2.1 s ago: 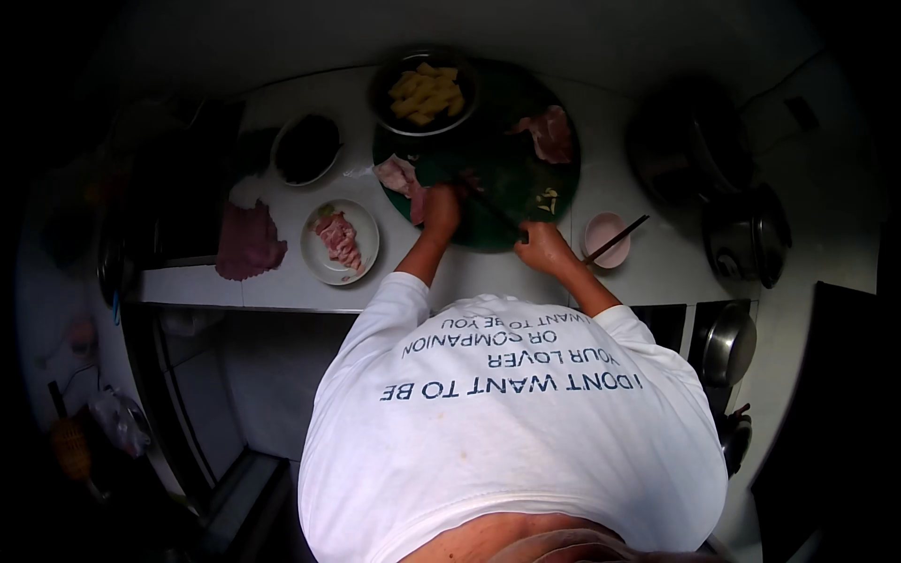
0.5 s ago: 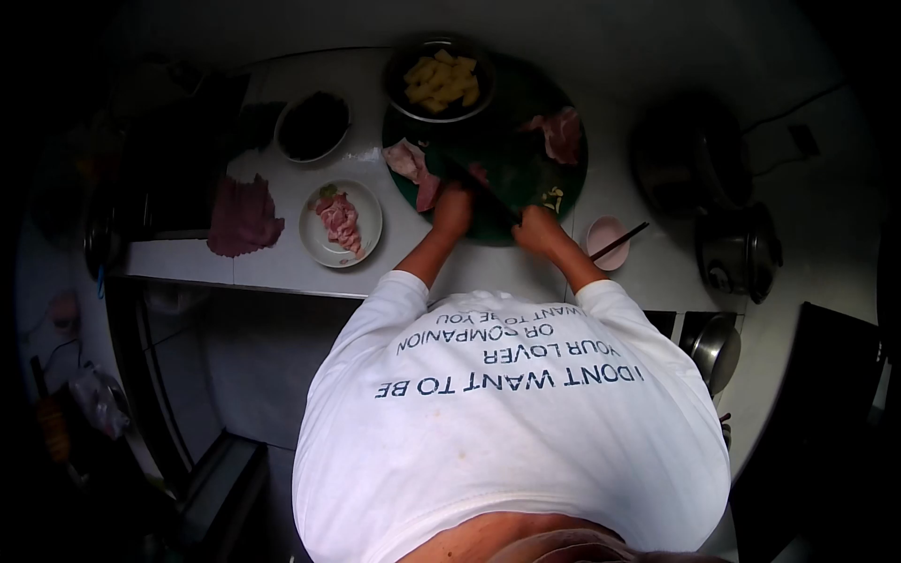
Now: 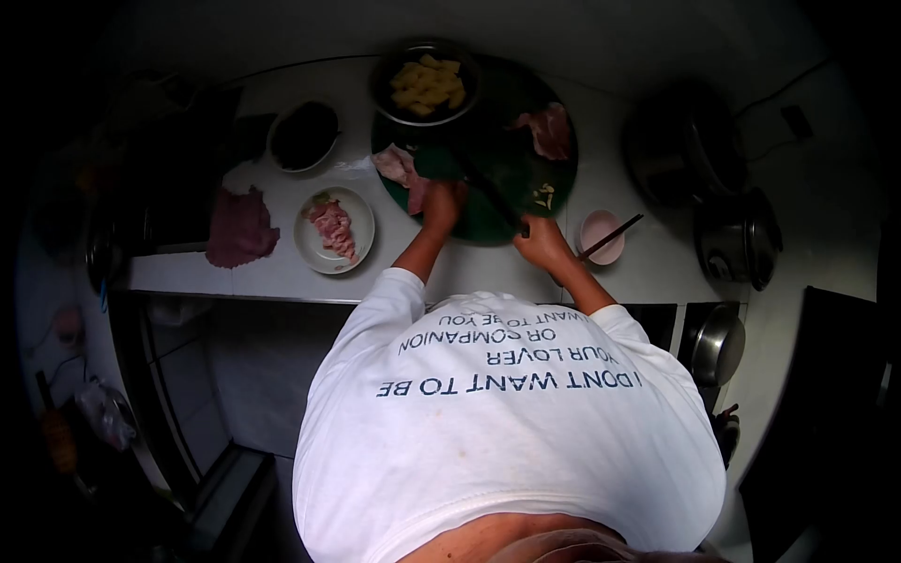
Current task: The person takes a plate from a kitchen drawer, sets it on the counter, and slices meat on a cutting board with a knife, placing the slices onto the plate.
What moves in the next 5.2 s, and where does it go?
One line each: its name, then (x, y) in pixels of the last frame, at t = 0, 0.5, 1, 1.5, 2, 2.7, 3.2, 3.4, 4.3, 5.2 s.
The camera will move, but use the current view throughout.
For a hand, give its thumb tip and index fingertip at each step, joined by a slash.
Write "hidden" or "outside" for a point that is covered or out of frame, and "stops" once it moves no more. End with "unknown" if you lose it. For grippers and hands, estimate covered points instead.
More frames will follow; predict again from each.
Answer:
dark kitchen knife: (491, 194) (476, 193) (490, 209) (492, 206) (469, 187) (480, 203) (461, 183) (455, 178) (490, 214) (505, 201)
small lean red meat piece: (462, 184) (466, 177) (467, 176) (466, 174) (470, 173) (470, 176) (467, 174) (468, 175) (479, 175) (472, 176)
left hand: (461, 186)/(462, 182) (464, 187)/(471, 177) (457, 193)/(457, 189) (462, 193)/(460, 190) (465, 216)/(471, 207) (457, 187)/(456, 185) (459, 190)/(470, 177) (459, 200)/(468, 186) (456, 199)/(459, 193) (462, 188)/(460, 177)
right hand: (519, 235)/(520, 229) (509, 231)/(514, 227) (521, 244)/(524, 238) (524, 243)/(526, 235) (500, 223)/(504, 216) (512, 244)/(515, 237) (492, 217)/(500, 220) (485, 215)/(493, 215) (522, 259)/(523, 257) (524, 240)/(526, 238)

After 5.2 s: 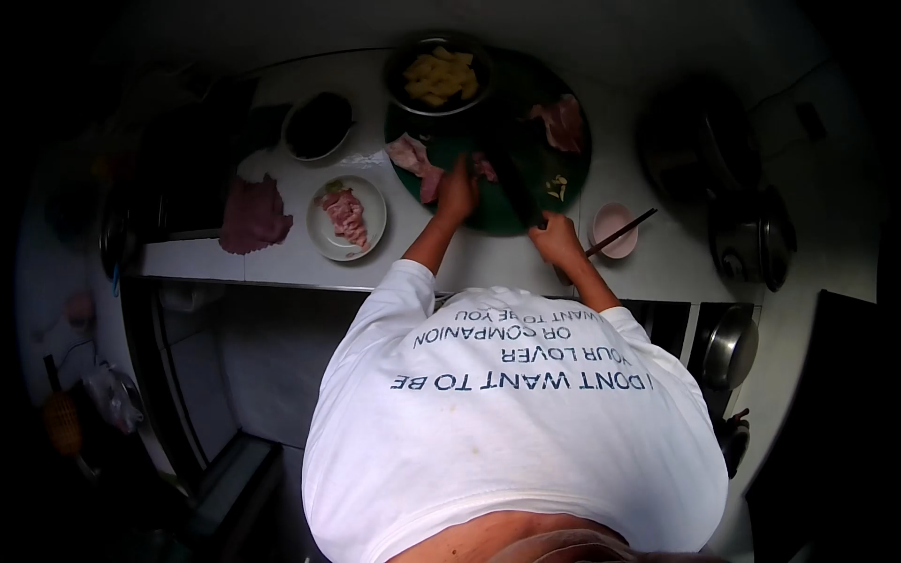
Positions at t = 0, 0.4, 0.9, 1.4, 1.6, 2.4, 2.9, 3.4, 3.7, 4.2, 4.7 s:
dark kitchen knife: (517, 190) (489, 199) (508, 185) (511, 190) (512, 185) (510, 187) (509, 186) (507, 201) (507, 194) (498, 184) (476, 184)
pink meat strip with fat: (431, 184) (432, 177) (463, 166) (458, 168) (460, 171) (455, 171) (465, 171) (475, 175) (477, 177) stops
left hand: (474, 177)/(472, 166) (441, 188)/(428, 172) (466, 163)/(456, 161) (444, 166)/(443, 167) (450, 173)/(446, 167) (457, 188)/(454, 182) (464, 171)/(460, 164) (479, 181)/(468, 181) (483, 185)/(476, 180) (484, 177)/(477, 173) (478, 189)/(476, 181)
right hand: (535, 229)/(538, 228) (522, 243)/(522, 239) (533, 232)/(531, 226) (534, 231)/(534, 225) (535, 230)/(535, 226) (532, 234)/(533, 227) (531, 234)/(532, 227) (536, 239)/(535, 231) (549, 238)/(547, 229) (537, 218)/(537, 214) (517, 217)/(518, 212)

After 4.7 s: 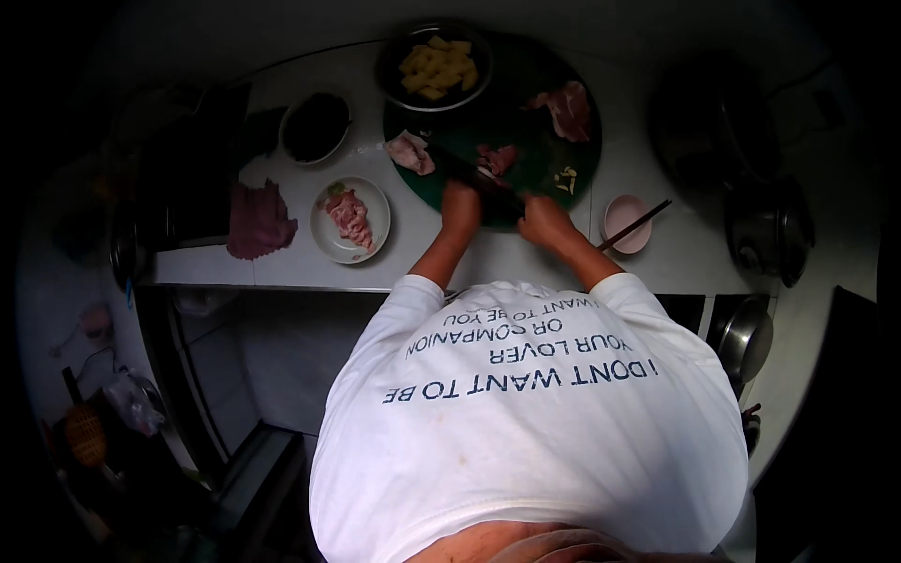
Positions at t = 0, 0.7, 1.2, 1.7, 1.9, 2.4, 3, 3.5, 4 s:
dark kitchen knife: (480, 182) (497, 183) (475, 170) (497, 189) (492, 185) (481, 182) (492, 191) (465, 170) (491, 185)
right hand: (523, 216)/(525, 209) (537, 225)/(539, 216) (507, 202)/(511, 195) (533, 226)/(535, 217) (532, 228)/(534, 221) (518, 216)/(524, 211) (532, 232)/(536, 223) (497, 205)/(502, 198) (528, 230)/(531, 222)

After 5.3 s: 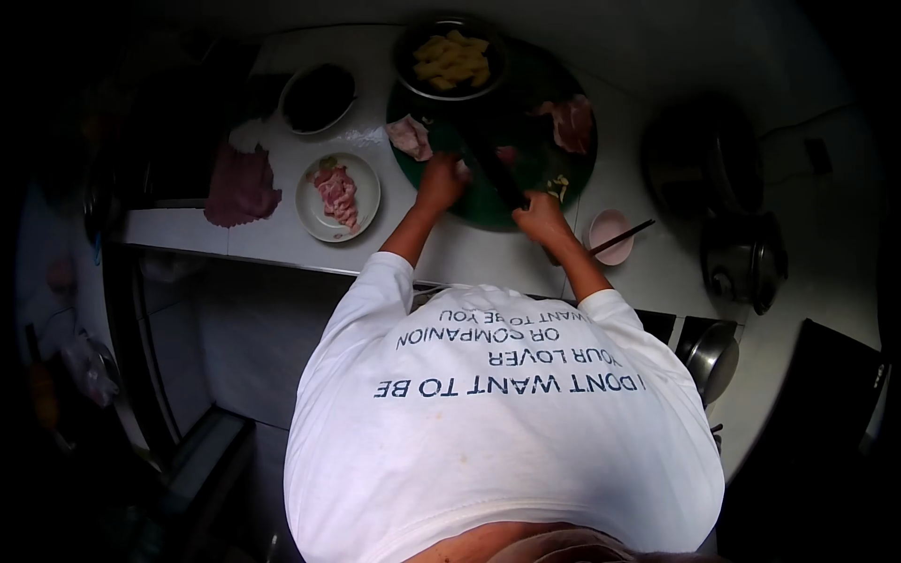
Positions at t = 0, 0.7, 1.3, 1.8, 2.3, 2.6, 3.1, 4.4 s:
dark kitchen knife: (496, 170) (484, 176) (495, 182) (490, 184) (480, 180) (495, 175) (490, 189) (485, 190)
right hand: (518, 211)/(519, 204) (515, 219)/(518, 216) (524, 229)/(526, 225) (524, 233)/(525, 226) (513, 223)/(518, 219) (522, 225)/(525, 218) (522, 236)/(524, 231) (519, 237)/(521, 231)

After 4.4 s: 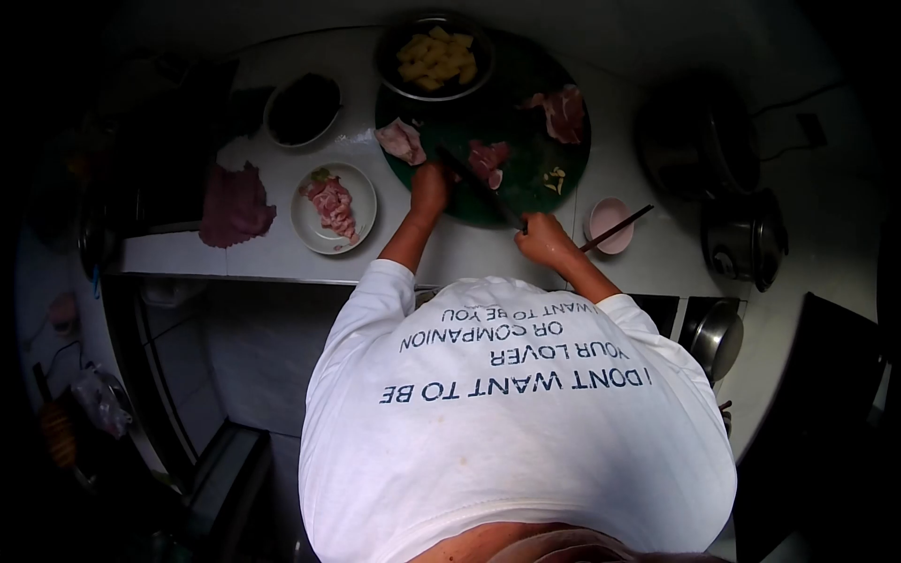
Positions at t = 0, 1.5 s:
right hand: (520, 236)/(522, 229) (520, 224)/(524, 205)

